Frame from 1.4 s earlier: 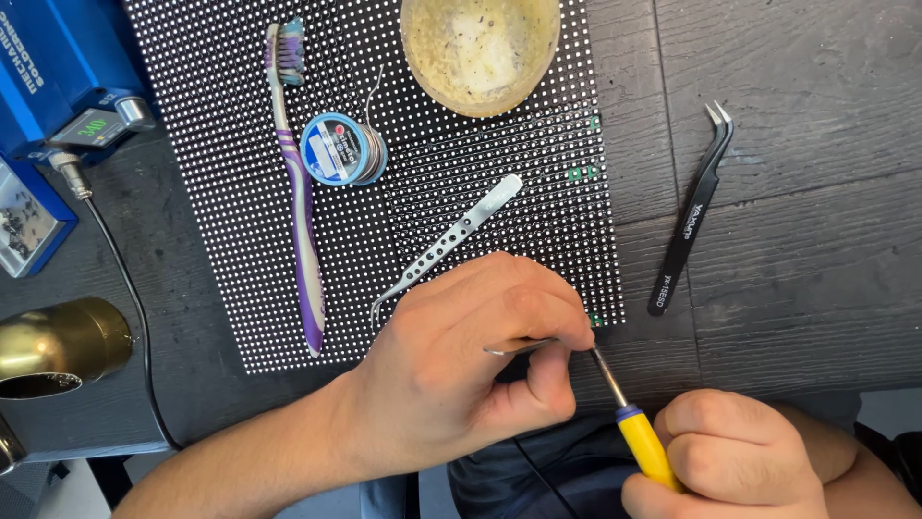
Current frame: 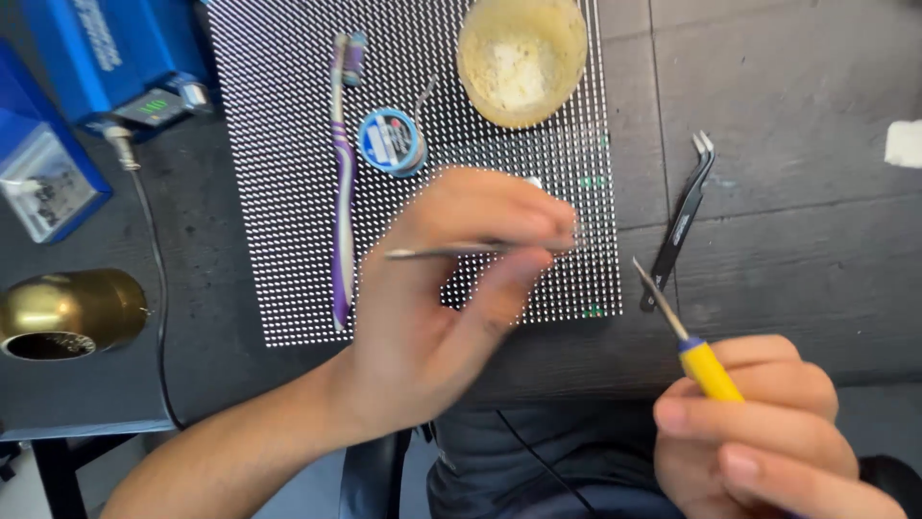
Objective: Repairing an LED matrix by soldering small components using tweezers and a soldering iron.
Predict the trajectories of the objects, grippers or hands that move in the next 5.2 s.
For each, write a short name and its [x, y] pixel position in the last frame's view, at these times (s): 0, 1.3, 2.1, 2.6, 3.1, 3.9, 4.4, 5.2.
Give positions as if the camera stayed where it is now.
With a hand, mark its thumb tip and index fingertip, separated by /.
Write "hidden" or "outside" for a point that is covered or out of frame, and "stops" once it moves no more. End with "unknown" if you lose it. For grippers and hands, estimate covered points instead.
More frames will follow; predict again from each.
yellow and blue soldering iron: [713, 378] [780, 332] [772, 333] [772, 332] [773, 334] [776, 352] [711, 398] [665, 407]
straight silver perforated tweezers: [483, 248] [456, 26] [462, 34] [460, 30] [465, 34] [484, 63] [596, 203] [590, 218]
left hand: [524, 257]/[537, 227] [500, 40]/[499, 29] [503, 47]/[501, 41] [499, 45]/[499, 34] [510, 49]/[503, 40] [521, 91]/[496, 63] [587, 243]/[603, 214] [575, 260]/[575, 235]
right hand: [754, 489]/[740, 462] [803, 429]/[738, 389] [792, 428]/[733, 385] [790, 428]/[734, 384] [789, 430]/[732, 386] [847, 500]/[761, 409] [697, 451]/[707, 462] [661, 477]/[643, 444]

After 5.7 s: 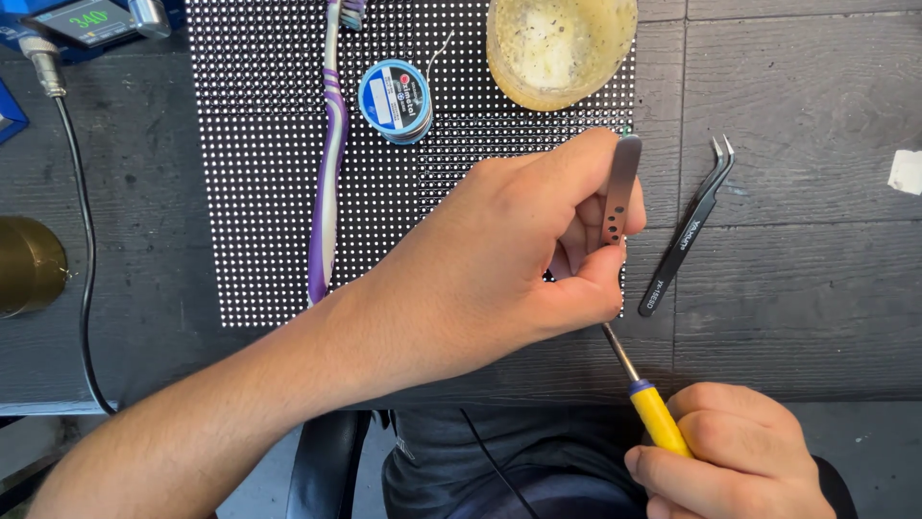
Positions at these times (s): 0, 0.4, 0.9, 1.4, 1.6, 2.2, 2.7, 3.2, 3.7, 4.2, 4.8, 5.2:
yellow and blue soldering iron: [663, 427] [659, 426] [709, 443] [804, 414] [818, 440] outside hidden outside [558, 406] [597, 389] stops
straight silver perforated tweezers: [615, 216] [618, 211] [670, 172] [453, 17] outside [368, 51] stops
blue solder wire spool with label: [395, 101] [395, 101] [395, 101] [395, 101] [395, 101] [395, 101] [367, 151] [887, 139] [774, 259] [836, 309] [818, 326] [828, 330]
left hand: [616, 262]/[621, 239] [610, 266]/[626, 232] [659, 226]/[699, 189] [496, 84]/[533, 19] [324, 5]/[319, 11] outside outside outside [467, 510]/[458, 469] [510, 502]/[504, 451] [512, 492]/[497, 447] [515, 496]/[495, 448]
right hand: [645, 497]/[632, 459] [638, 495]/[627, 457] [671, 471]/[689, 488] outside/[809, 487] outside/[797, 484] outside [352, 237]/[369, 117] unknown

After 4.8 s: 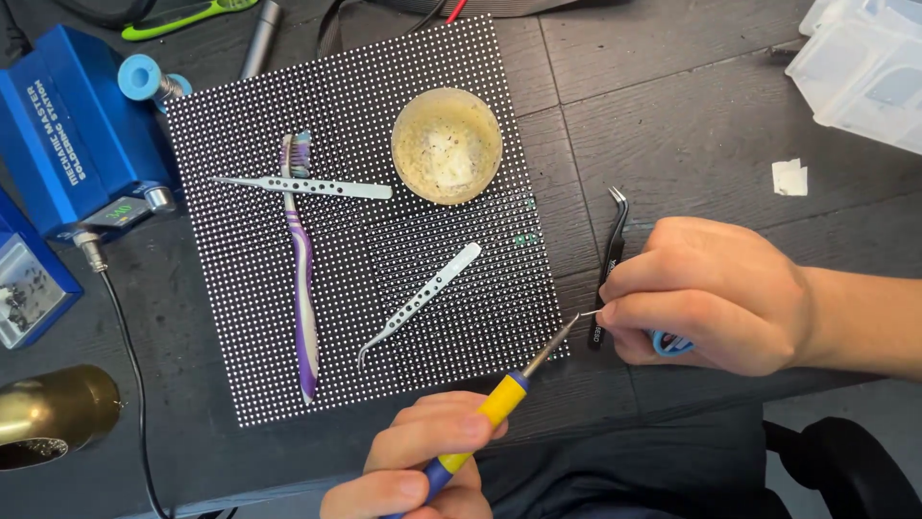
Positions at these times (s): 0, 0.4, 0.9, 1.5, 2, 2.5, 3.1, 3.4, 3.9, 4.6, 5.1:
yellow and blue soldering iron: [480, 424] [483, 425] [484, 424] [484, 425] [486, 425] [485, 425] [488, 425] [489, 425] [487, 424] [505, 497] [501, 480]
black curved tweezers: [608, 268] [608, 268] [608, 268] [608, 268] [608, 268] [608, 268] [608, 268] [608, 268] [608, 268] [603, 273] [639, 238]
blue solder wire spool with label: [668, 334] [669, 337] [669, 336] [669, 338] [669, 338] [668, 338] [670, 337] [671, 336] [659, 231] [624, 104] [624, 104]
left hand: [409, 518]/[406, 484] outside/[408, 485] outside/[408, 485] outside/[409, 486] outside/[411, 486] outside/[414, 484] [420, 518]/[418, 486] [422, 515]/[417, 485] outside/[418, 489] outside/[519, 517] [512, 470]/[525, 484]
right hand: [612, 314]/[611, 305] [614, 315]/[613, 307] [614, 311]/[613, 308] [609, 316]/[612, 308] [610, 314]/[613, 308] [612, 317]/[614, 308] [617, 319]/[613, 308] [614, 317]/[618, 305] [615, 248]/[628, 214] [607, 238]/[575, 228] [635, 250]/[605, 233]

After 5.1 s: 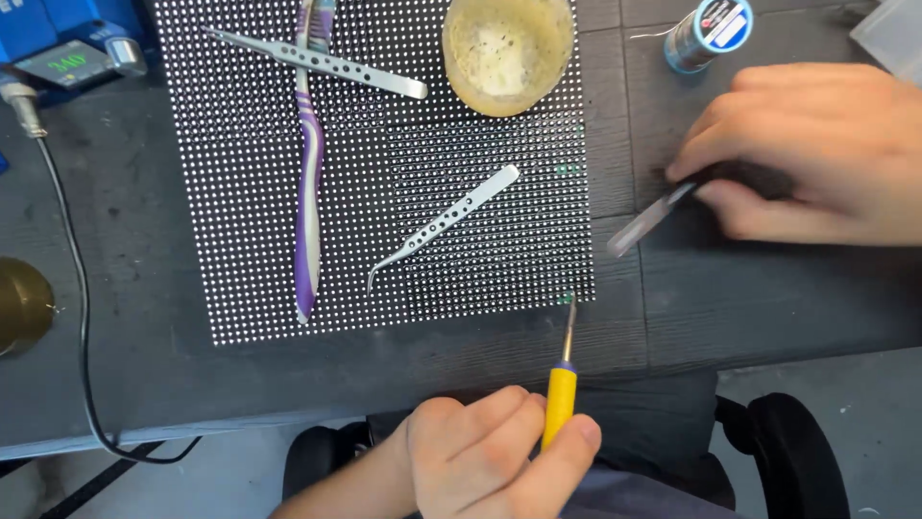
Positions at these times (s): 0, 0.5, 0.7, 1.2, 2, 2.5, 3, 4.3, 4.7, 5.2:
yellow and blue soldering iron: [558, 414] [560, 403] [563, 402] [568, 398] [570, 400] [573, 396] stops
black curved tweezers: [689, 187] [739, 257] [710, 268] [697, 275] stops
left hand: [573, 403]/[584, 420] [573, 402]/[587, 409] [579, 416]/[592, 411] [581, 416]/[596, 404] [587, 423]/[599, 410] [589, 416]/[601, 405] [594, 416]/[602, 399] [591, 400]/[594, 408] [595, 410]/[603, 401] [586, 398]/[594, 405]
right hand: [707, 190]/[675, 169] [666, 280]/[640, 262] [646, 288]/[622, 261] [639, 293]/[616, 265] [639, 292]/[618, 266] [644, 291]/[622, 268] [644, 293]/[623, 266] [654, 293]/[626, 273] stops

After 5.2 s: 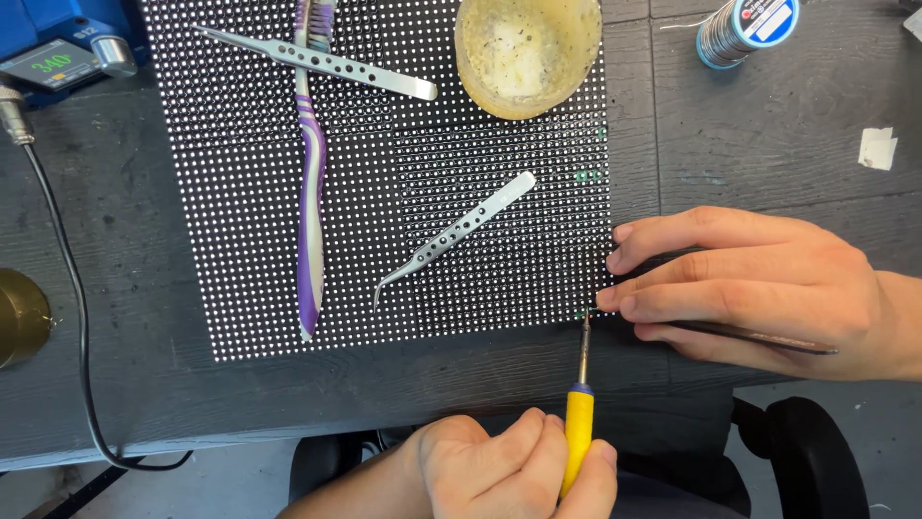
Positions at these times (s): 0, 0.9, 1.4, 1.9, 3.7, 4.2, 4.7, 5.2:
yellow and blue soldering iron: [578, 437] [578, 440] [575, 437] [574, 439] outside outside outside hidden
black curved tweezers: [717, 329] [719, 330] [714, 325] [714, 327] [709, 166] stops
left hand: [586, 436]/[596, 443] [590, 450]/[601, 444] [585, 434]/[601, 439] [579, 427]/[589, 446] outside outside outside unknown

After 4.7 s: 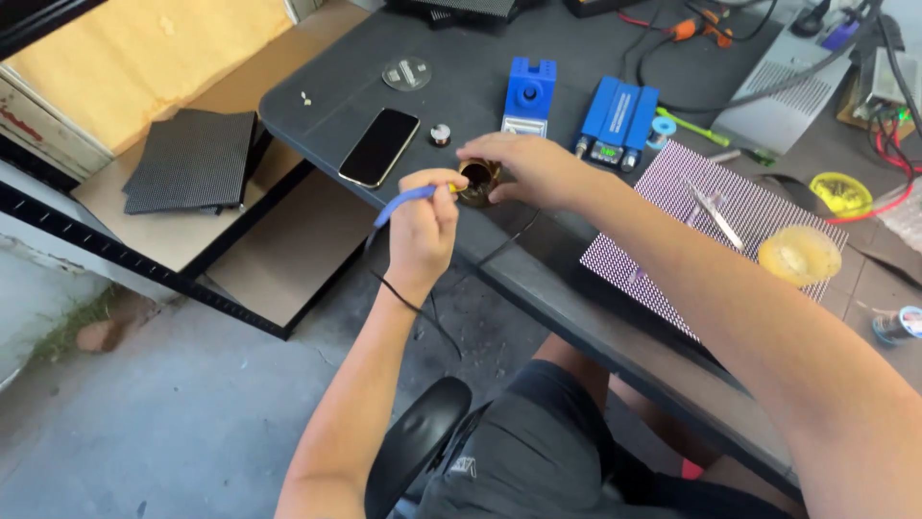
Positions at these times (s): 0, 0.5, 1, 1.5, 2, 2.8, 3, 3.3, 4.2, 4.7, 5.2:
yellow and blue soldering iron: [441, 189] [502, 142] [546, 95] [514, 126] [638, 167] hidden hidden hidden hidden hidden hidden
curved silver perforated tweezers: [718, 302] [718, 302] [718, 302] [718, 302] [718, 302] [712, 295] [708, 297] [705, 296] [694, 299] [705, 320] [740, 391]
left hand: [448, 183]/[465, 180] [497, 148]/[511, 128] [583, 93]/[576, 95] [507, 122]/[510, 127] [737, 248]/[756, 242] [726, 281]/[739, 282] [727, 282]/[737, 283] [726, 284]/[735, 281] [719, 286]/[715, 262] [761, 349]/[749, 285] [807, 370]/[820, 359]
right hand: [496, 198]/[461, 150] [580, 183]/[564, 167] unknown

